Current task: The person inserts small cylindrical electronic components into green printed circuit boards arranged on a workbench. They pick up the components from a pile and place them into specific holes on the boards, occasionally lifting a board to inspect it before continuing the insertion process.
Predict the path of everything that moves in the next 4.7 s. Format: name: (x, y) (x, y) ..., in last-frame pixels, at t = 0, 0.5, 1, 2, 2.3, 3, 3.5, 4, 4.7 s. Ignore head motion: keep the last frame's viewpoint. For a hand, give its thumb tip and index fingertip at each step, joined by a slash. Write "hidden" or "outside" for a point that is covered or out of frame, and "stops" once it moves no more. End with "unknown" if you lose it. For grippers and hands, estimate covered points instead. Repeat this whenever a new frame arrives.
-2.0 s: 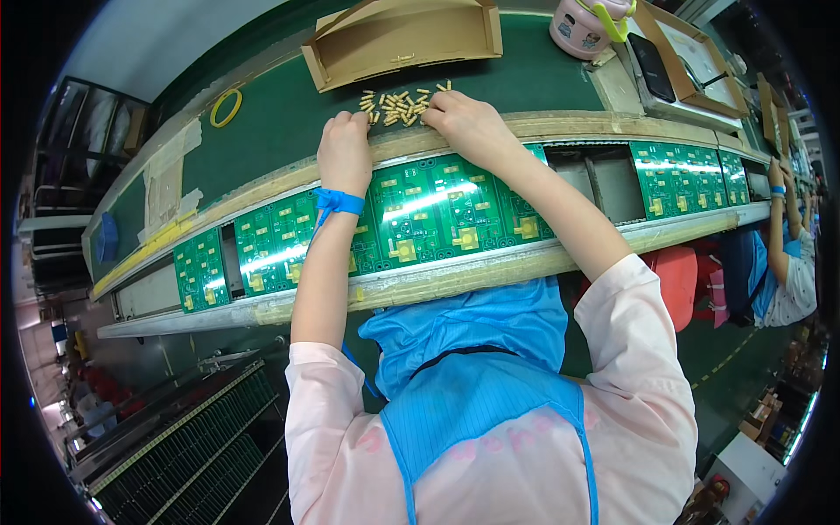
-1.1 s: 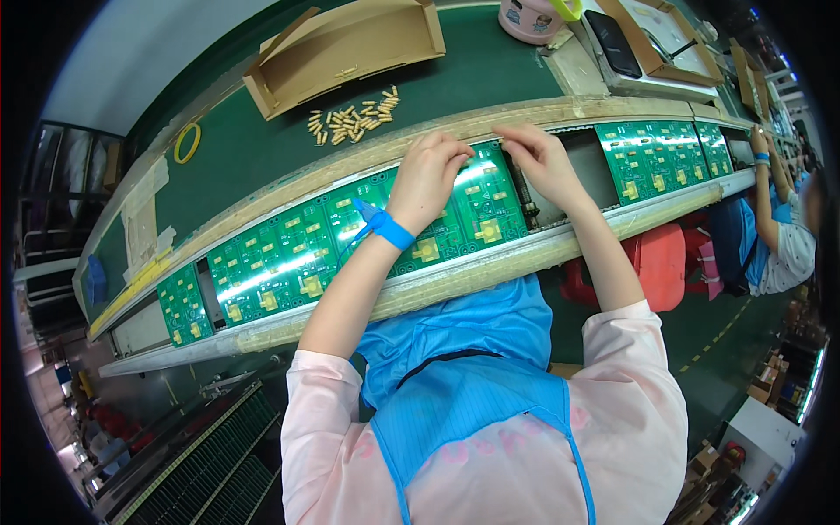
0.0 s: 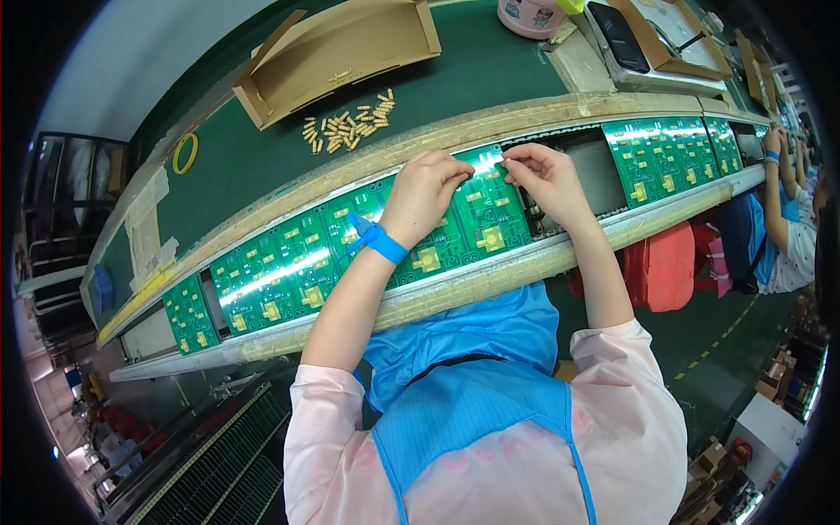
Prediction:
left hand: (464, 179)/(468, 172) (470, 183)/(475, 175) (469, 185)/(472, 179) (343, 144)/(342, 133) (344, 143)/(342, 135) (329, 157)/(331, 152) (331, 159)/(332, 152) (335, 160)/(338, 153) (396, 186)/(396, 174)
right hand: (507, 164)/(501, 158) (507, 164)/(501, 158) (505, 178)/(503, 170) (508, 183)/(506, 180) (510, 182)/(506, 177) (402, 120)/(397, 115) (446, 99)/(448, 93) (454, 112)/(451, 106) (448, 193)/(445, 190)

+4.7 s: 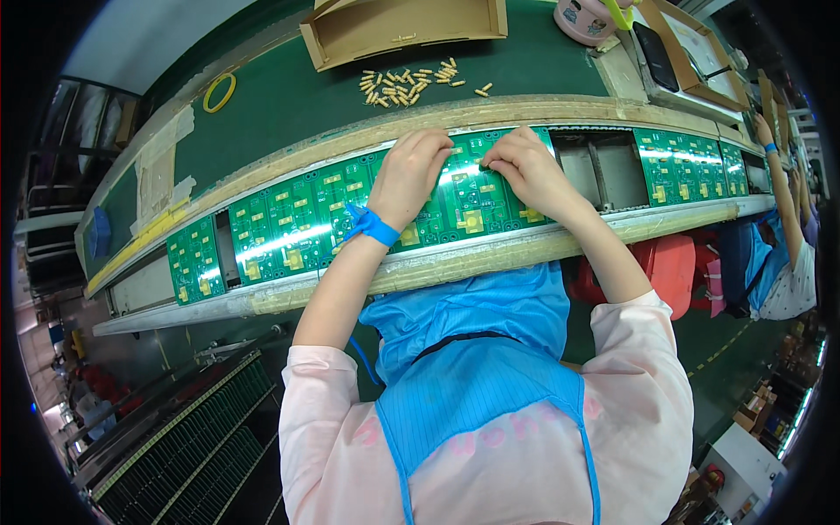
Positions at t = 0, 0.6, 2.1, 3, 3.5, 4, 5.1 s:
green circuit board: (495, 181) (495, 181) (495, 181) (495, 181) (520, 176) (553, 173) (553, 173)
green circuit board: (371, 203) (371, 203) (371, 203) (371, 203) (397, 198) (440, 191) (440, 191)
green circuit board: (269, 234) (269, 234) (269, 234) (269, 234) (286, 227) (316, 217) (316, 217)
left hand: (446, 149)/(448, 138) (443, 153)/(449, 140) (456, 165)/(461, 158) (449, 176)/(444, 148) (394, 198)/(338, 180) (404, 138)/(377, 125) (390, 106)/(389, 96)
right hand: (493, 165)/(490, 162) (491, 174)/(487, 168) (482, 92)/(482, 87) (483, 99)/(479, 90) (482, 92)/(482, 90) (504, 107)/(495, 102) (502, 165)/(497, 160)

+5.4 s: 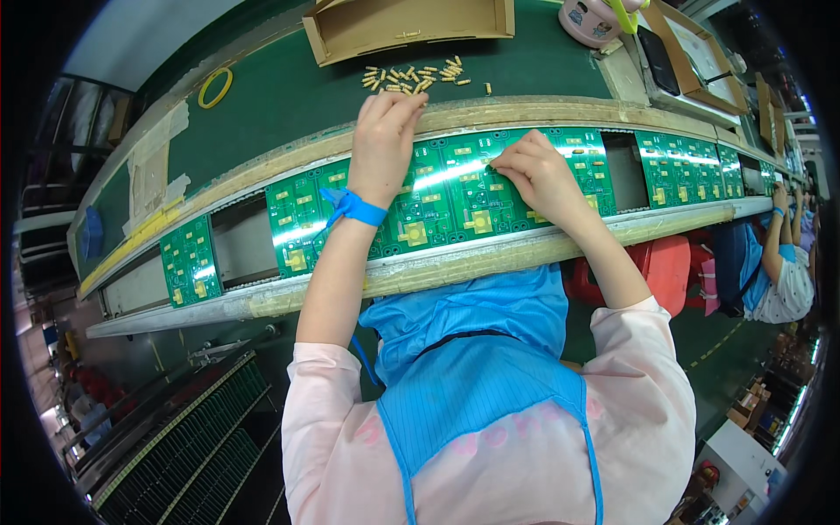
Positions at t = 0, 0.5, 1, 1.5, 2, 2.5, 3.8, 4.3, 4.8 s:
small beige cylindrical component: (488, 88) (488, 88) (492, 85) (496, 82) hidden hidden (493, 167) (492, 169) hidden
left hand: (421, 113)/(424, 100) (449, 149)/(451, 138) (455, 161)/(461, 152) (456, 163)/(463, 154) (463, 167)/(470, 159) (459, 175)/(458, 151) (386, 111)/(382, 101) (392, 114)/(387, 112) (377, 109)/(376, 101)
right hand: (503, 170)/(498, 162) (500, 175)/(499, 171) (483, 102)/(483, 92) (481, 86)/(485, 73) (492, 87)/(490, 77) (507, 86)/(496, 74) (505, 167)/(498, 163) (501, 173)/(499, 170) (505, 175)/(496, 171)

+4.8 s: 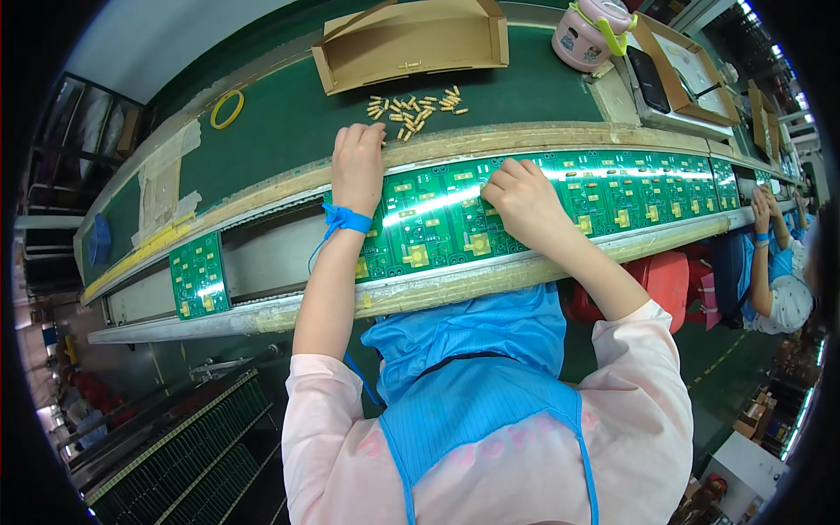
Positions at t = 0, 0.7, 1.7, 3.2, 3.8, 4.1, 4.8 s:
green circuit board: (383, 224) (383, 224) (383, 224) (383, 224) (383, 224) (382, 223) (447, 215)
left hand: (381, 137)/(381, 129) (386, 140)/(389, 130) (458, 188)/(457, 182) (462, 193)/(463, 187) (464, 194)/(465, 191) (438, 216)/(447, 164) (427, 156)/(416, 119)
right hand: (502, 200)/(493, 196) (454, 116)/(449, 101) (474, 109)/(464, 101) (473, 112)/(462, 101) (482, 103)/(471, 94) (487, 97)/(478, 86) (509, 190)/(504, 189)

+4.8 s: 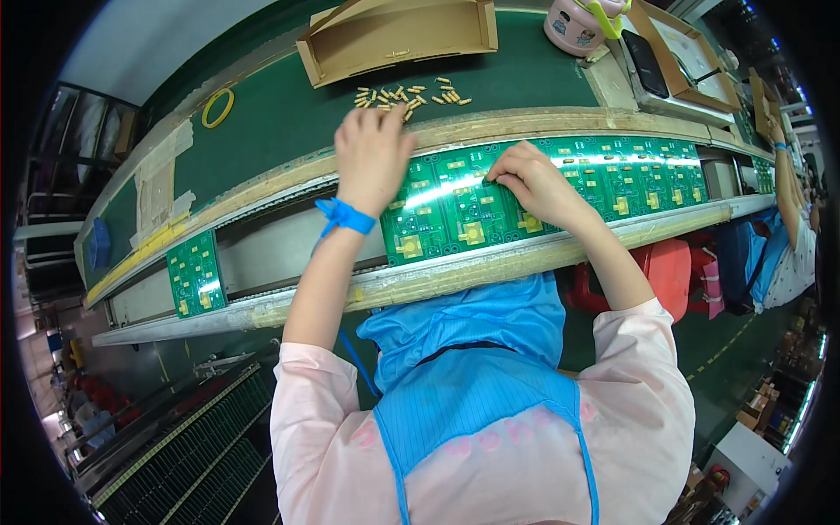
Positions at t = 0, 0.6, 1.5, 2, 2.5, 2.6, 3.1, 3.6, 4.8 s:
left hand: (417, 146)/(405, 108) (391, 126)/(387, 120) (358, 130)/(367, 110) (375, 177)/(385, 166) (381, 174)/(387, 166) (384, 175)/(389, 166) (391, 181)/(395, 170) (392, 187)/(398, 175) (398, 192)/(401, 184)
right hand: (501, 178)/(497, 178) (491, 187)/(489, 184) (464, 99)/(457, 89) (474, 162)/(463, 157) (470, 167)/(462, 162) (469, 169)/(461, 163) (464, 175)/(464, 173) (455, 97)/(452, 91) (431, 186)/(427, 183)

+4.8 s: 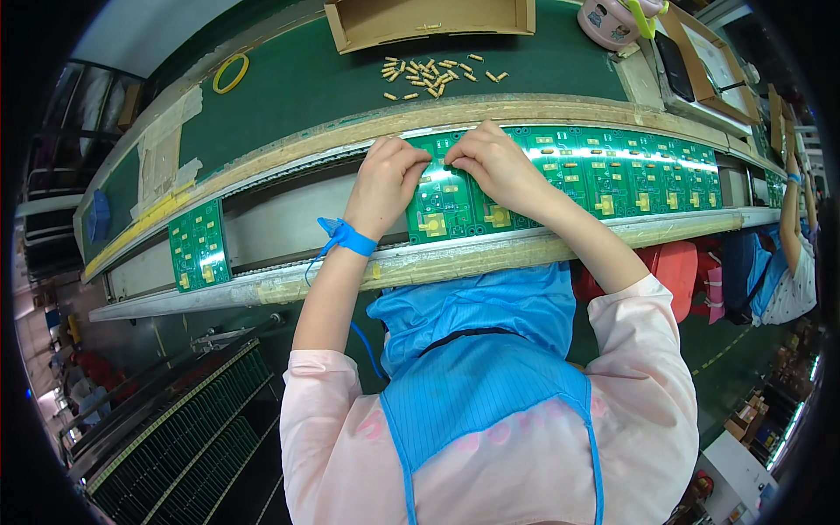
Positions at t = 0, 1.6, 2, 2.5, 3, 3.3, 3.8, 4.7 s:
green circuit board: (654, 171) (654, 171) (694, 182) (745, 178) (744, 191) stops
green circuit board: (577, 175) (577, 175) (629, 174) (719, 169) (720, 185) stops
green circuit board: (465, 185) (479, 173) (543, 170) (689, 165) (687, 181) stops
green circuit board: (700, 175) (700, 175) (738, 186) (770, 184) (763, 197) stops
green circuit board: (199, 245) (199, 245) (199, 245) (199, 245) (199, 245) (202, 244) (243, 235) (337, 211)
green circuit board: hidden hidden hidden hidden hidden hidden (189, 254) (214, 238)
left hand: (421, 167)/(425, 159) (397, 169)/(410, 149) (363, 158)/(374, 130) (382, 161)/(392, 140) (270, 203)/(242, 186) (232, 248)/(203, 236) (273, 234)/(246, 222) (219, 234)/(188, 242)
right hand: (457, 164)/(453, 160) (425, 214)/(427, 202) (450, 215)/(446, 203) (632, 193)/(635, 178) (472, 238)/(476, 226) (471, 236)/(475, 223) (384, 227)/(380, 197) (379, 175)/(375, 187)

